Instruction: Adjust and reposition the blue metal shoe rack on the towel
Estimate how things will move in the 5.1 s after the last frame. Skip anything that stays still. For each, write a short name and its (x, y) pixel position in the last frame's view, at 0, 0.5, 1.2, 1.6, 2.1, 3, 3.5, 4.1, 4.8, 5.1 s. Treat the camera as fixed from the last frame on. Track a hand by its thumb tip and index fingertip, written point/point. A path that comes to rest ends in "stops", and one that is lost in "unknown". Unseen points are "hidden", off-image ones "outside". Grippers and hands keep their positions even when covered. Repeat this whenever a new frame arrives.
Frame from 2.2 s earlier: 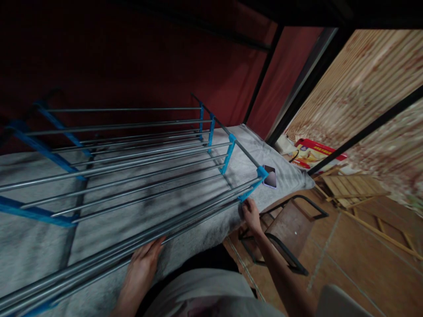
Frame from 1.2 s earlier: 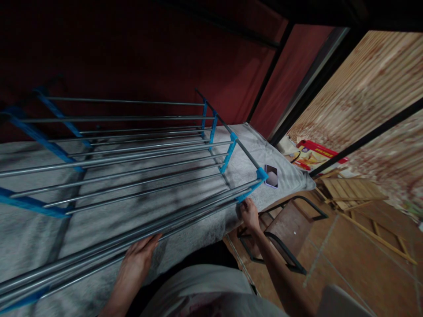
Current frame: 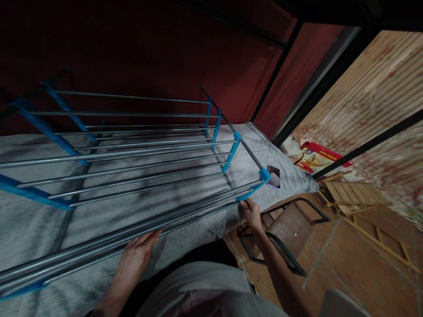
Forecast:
metal shoe rack with blue connectors: (157, 162) (156, 163) (155, 164) (154, 164) (154, 164) (159, 177) (156, 178) (158, 180) stops
left hand: (154, 242)/(162, 233) (153, 242)/(162, 233) (153, 242)/(162, 232) (153, 242)/(162, 233) (152, 241)/(163, 230) (154, 247)/(165, 232) (145, 258)/(153, 245) (41, 299)/(44, 289) (57, 291)/(60, 282) (58, 291)/(61, 283)

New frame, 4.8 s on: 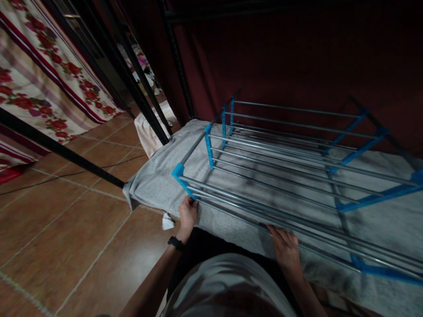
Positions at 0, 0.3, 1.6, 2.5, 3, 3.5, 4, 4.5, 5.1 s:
metal shoe rack with blue connectors: (266, 173) (265, 174) (274, 160) (269, 158) stops
left hand: (197, 201)/(198, 198) (196, 202)/(197, 199) (234, 213)/(237, 209) stops
right hand: (275, 238)/(267, 227) (276, 238)/(267, 225) (362, 275)/(370, 271) (361, 268)/(351, 258) (359, 268)/(349, 258) stops

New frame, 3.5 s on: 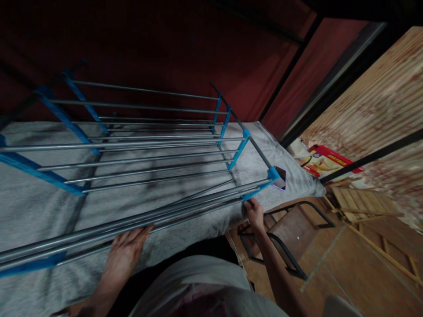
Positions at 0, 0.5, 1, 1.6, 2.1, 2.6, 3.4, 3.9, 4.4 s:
metal shoe rack with blue connectors: (164, 158) (164, 158) (164, 157) (164, 157) (165, 157) (170, 164) (167, 168) (169, 168) (161, 161)
left hand: (145, 238)/(152, 228) (142, 238)/(152, 228) (143, 239)/(151, 228) (145, 238)/(152, 228) (145, 238)/(152, 227) (144, 241)/(155, 229) (145, 242)/(153, 229) (145, 246)/(151, 231) (139, 223)/(147, 214)

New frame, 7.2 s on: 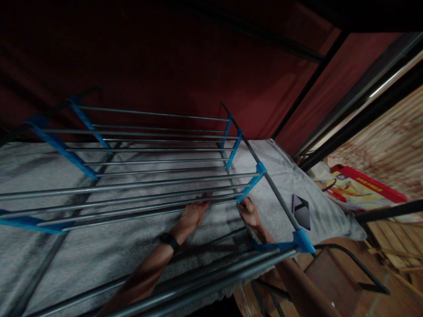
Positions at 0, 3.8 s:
right hand: (240, 206)/(239, 205) (143, 225)/(137, 224)

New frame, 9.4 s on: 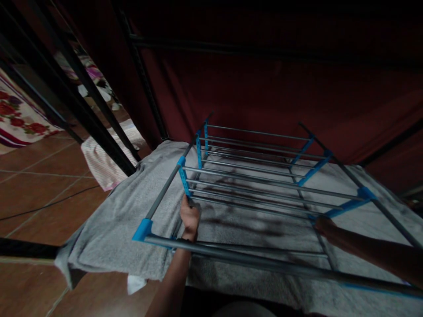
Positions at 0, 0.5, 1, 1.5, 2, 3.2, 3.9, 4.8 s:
metal shoe rack with blue connectors: hidden (249, 188) (243, 186) (250, 184) (250, 184) (250, 199) stops

